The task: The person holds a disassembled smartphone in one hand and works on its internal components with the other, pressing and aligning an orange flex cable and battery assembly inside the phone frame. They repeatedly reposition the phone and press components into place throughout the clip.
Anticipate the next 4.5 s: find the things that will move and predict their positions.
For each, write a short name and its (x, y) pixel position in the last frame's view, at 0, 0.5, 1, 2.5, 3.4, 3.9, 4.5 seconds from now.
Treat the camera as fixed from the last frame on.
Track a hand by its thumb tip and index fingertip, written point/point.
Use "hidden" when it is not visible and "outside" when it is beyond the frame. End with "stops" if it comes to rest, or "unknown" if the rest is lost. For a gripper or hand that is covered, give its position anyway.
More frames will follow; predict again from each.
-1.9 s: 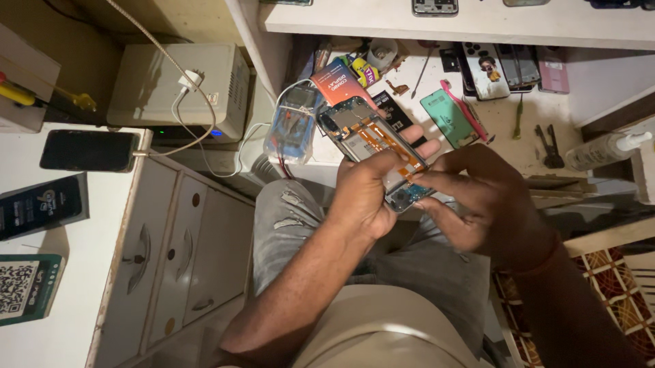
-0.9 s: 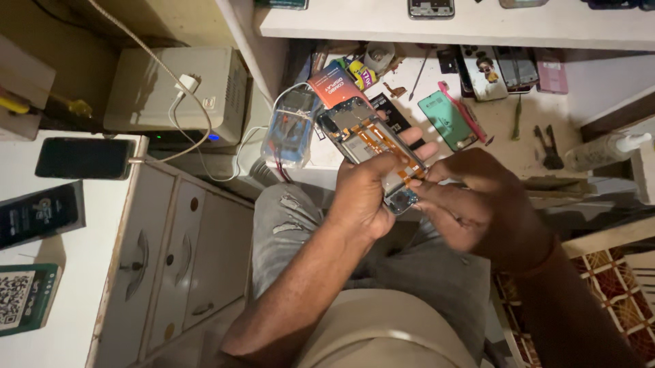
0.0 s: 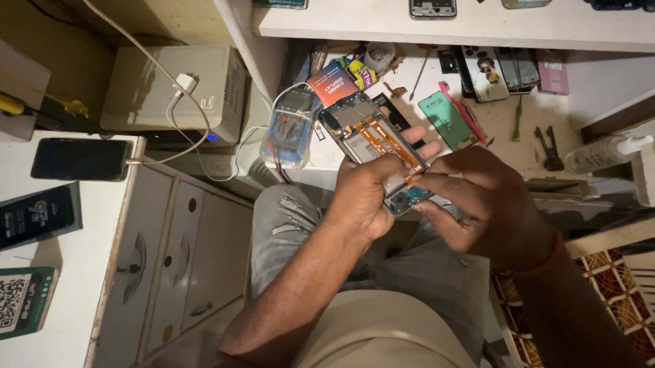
left hand: (401, 158)/(389, 112) (399, 165)/(388, 112) (398, 163)/(387, 115) (400, 158)/(386, 117) (400, 154)/(394, 121) (407, 162)/(399, 121) (407, 167)/(387, 111)
right hand: (420, 209)/(419, 181) (419, 209)/(417, 192) (435, 205)/(415, 194) (435, 202)/(417, 189) (422, 209)/(422, 184) (424, 213)/(424, 182) (428, 211)/(424, 185)

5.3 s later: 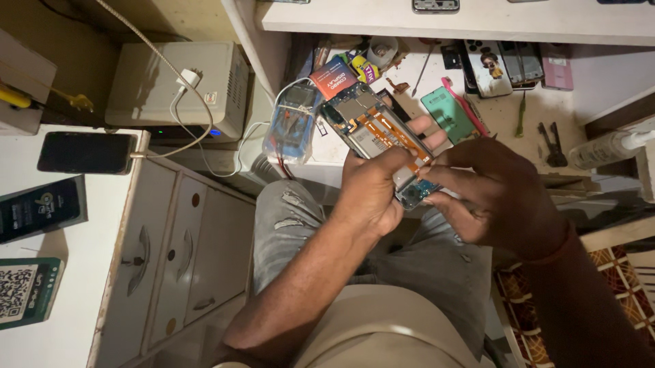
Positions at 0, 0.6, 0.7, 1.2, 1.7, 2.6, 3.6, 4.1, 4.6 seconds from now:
disassembled smartphone with orange flex cables: (382, 142) (380, 143) (380, 143) (381, 145) (391, 155) (413, 171) (418, 175) (423, 180) (417, 173)
left hand: (410, 145)/(409, 114) (410, 146)/(397, 110) (408, 149)/(391, 107) (406, 147)/(410, 121) (418, 167)/(419, 130) (435, 196)/(442, 150) (444, 198)/(449, 160) (444, 209)/(452, 181) (445, 196)/(447, 152)
right hand: (432, 202)/(427, 176) (431, 199)/(426, 177) (431, 198)/(424, 176) (436, 192)/(427, 185) (432, 177)/(435, 164) (421, 155)/(418, 139) (424, 163)/(422, 150) (450, 157)/(436, 154) (423, 152)/(422, 143)

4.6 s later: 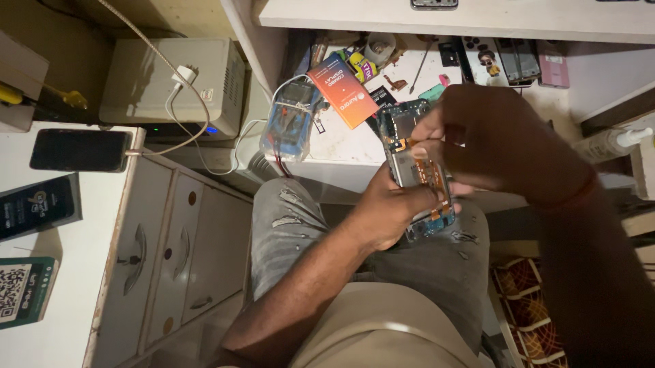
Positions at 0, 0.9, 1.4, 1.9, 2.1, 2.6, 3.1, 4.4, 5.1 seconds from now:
disassembled smartphone with orange flex cables: (417, 170) (413, 148) (415, 144) (412, 138) (412, 138) (407, 141) (404, 134) (404, 137) (404, 142)
left hand: (445, 193)/(447, 148) (434, 173)/(449, 127) (429, 169)/(446, 129) (431, 162)/(439, 144) (432, 159)/(441, 138) (426, 162)/(435, 134) (421, 154)/(433, 112) (425, 147)/(429, 108) (423, 155)/(443, 138)
right hand: (423, 149)/(422, 139) (413, 138)/(420, 135) (414, 134)/(422, 131) (414, 127)/(423, 120) (414, 128)/(424, 116) (425, 127)/(438, 113) (428, 201)/(434, 174) (429, 202)/(432, 181) (437, 193)/(431, 186)

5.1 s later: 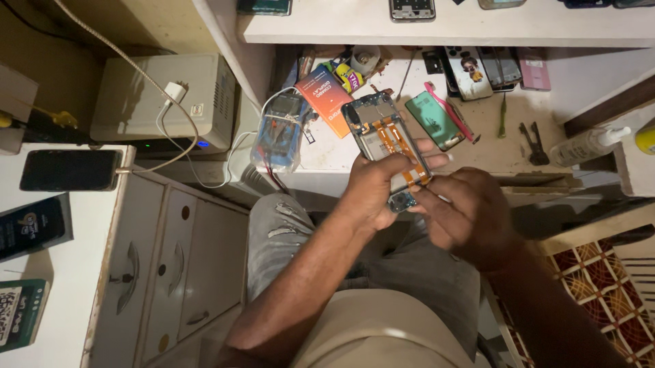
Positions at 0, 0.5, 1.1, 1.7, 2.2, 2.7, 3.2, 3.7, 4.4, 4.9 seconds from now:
disassembled smartphone with orange flex cables: (389, 149) (390, 148) (389, 148) (390, 148) (388, 154) (390, 161) (393, 161) (394, 163) stops
left hand: (408, 162)/(428, 144) (410, 157)/(431, 139) (410, 159)/(427, 138) (413, 161)/(429, 141) (409, 172)/(416, 140) (412, 178)/(417, 152) (415, 185)/(419, 152) (421, 174)/(420, 150) (424, 178)/(424, 153) (425, 181)/(426, 159)
right hand: (424, 199)/(416, 192) (416, 202)/(422, 188) (419, 200)/(415, 190) (427, 208)/(418, 194) (421, 221)/(425, 177) (424, 159)/(396, 129) (421, 162)/(391, 132) (410, 168)/(391, 138) (412, 167)/(398, 141) (409, 167)/(398, 143)

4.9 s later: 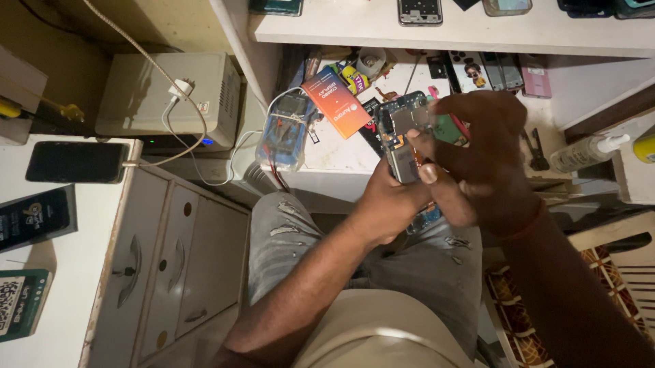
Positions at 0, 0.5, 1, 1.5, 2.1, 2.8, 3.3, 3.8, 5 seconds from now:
disassembled smartphone with orange flex cables: (409, 162) (412, 161) (420, 160) (420, 159) (422, 159) (422, 163) (421, 162) (422, 170) (424, 176)
left hand: (435, 181)/(437, 160) (438, 185)/(448, 159) (442, 175)/(451, 161) (437, 182)/(445, 155) (438, 172)/(442, 171) (444, 171)/(447, 160) (441, 176)/(448, 167) (440, 183)/(445, 156) (441, 182)/(449, 179)
right hand: (425, 164)/(415, 141) (417, 158)/(416, 150) (434, 160)/(424, 145) (439, 168)/(424, 140) (444, 177)/(429, 136) (431, 162)/(427, 151) (430, 157)/(425, 145) (436, 150)/(456, 89) (430, 147)/(442, 104)

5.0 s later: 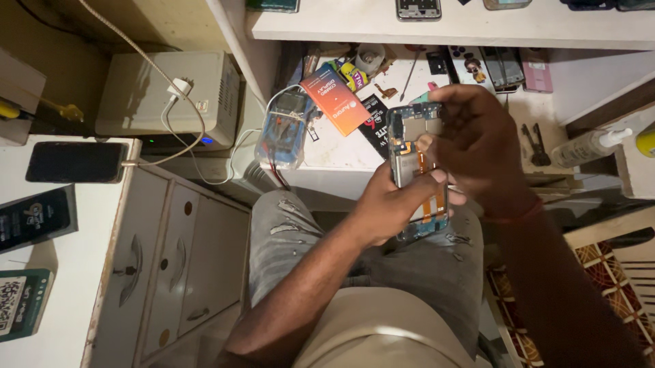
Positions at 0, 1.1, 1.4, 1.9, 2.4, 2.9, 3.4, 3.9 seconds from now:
disassembled smartphone with orange flex cables: (420, 172) (418, 172) (421, 174) (424, 172) (422, 172) (418, 171) (407, 165) (406, 161)
left hand: (437, 177)/(444, 174) (434, 182)/(444, 170) (435, 187)/(444, 167) (440, 184)/(451, 169) (436, 185)/(445, 166) (433, 182)/(442, 173) (424, 170)/(428, 151) (422, 172)/(428, 154)
right hand: (425, 142)/(436, 99) (426, 146)/(441, 104) (430, 151)/(447, 110) (433, 149)/(452, 102) (431, 147)/(448, 102) (425, 144)/(442, 101) (430, 165)/(419, 138) (424, 166)/(413, 133)

